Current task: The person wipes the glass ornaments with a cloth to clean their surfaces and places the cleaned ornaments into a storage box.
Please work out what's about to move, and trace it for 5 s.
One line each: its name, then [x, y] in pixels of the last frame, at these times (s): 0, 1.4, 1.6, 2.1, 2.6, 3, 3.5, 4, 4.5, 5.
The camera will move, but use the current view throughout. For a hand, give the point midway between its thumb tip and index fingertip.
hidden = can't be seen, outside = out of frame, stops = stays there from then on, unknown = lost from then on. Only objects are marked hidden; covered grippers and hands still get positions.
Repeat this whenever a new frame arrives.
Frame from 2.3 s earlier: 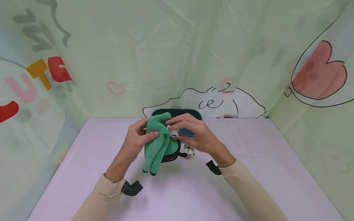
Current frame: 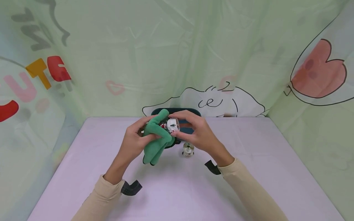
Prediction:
snow globe with red figure: [170, 125] [172, 128] [174, 131] [174, 122] [171, 122] [169, 123] [172, 121] [172, 124] [173, 129] [172, 121]

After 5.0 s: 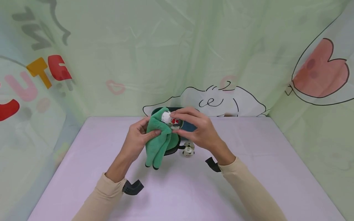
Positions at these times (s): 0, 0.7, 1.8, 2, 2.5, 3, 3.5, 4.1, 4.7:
green cloth with black trim: [160, 138] [157, 138] [157, 139] [156, 139] [142, 145] [129, 152] [123, 155] [114, 156] [116, 157]
snow globe with red figure: [172, 120] [171, 126] [168, 123] [167, 120] [165, 116] [163, 114] [166, 114] [166, 119] [166, 121]
left hand: [169, 125] [165, 123] [166, 125] [164, 126] [148, 131] [137, 137] [131, 141] [123, 141] [125, 142]
right hand: [181, 125] [179, 129] [176, 125] [176, 121] [173, 116] [170, 111] [172, 111] [172, 117] [171, 117]

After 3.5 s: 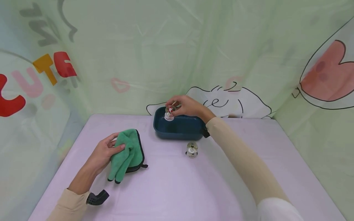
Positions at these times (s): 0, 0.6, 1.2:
green cloth with black trim: [126, 154] [118, 155] [119, 156]
snow globe with red figure: [170, 114] [170, 119] [170, 121]
left hand: [135, 140] [126, 140] [128, 141]

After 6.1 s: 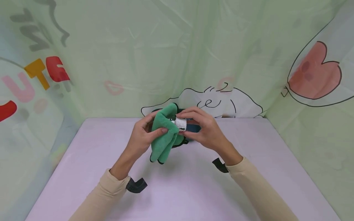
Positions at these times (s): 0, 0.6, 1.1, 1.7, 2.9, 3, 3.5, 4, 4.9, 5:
green cloth with black trim: [165, 133] [162, 134] [161, 132] [160, 135] [160, 135] [159, 135] [158, 133] [158, 131] [158, 134] [158, 135]
snow globe with green figure: [178, 124] [174, 122] [174, 123] [171, 123] [172, 124] [172, 125] [170, 121] [171, 121] [169, 123] [169, 123]
left hand: [174, 121] [173, 122] [173, 124] [170, 123] [168, 120] [169, 121] [168, 123] [169, 123] [166, 120] [166, 120]
right hand: [188, 126] [183, 123] [183, 122] [181, 126] [180, 127] [180, 127] [180, 123] [181, 121] [177, 125] [177, 125]

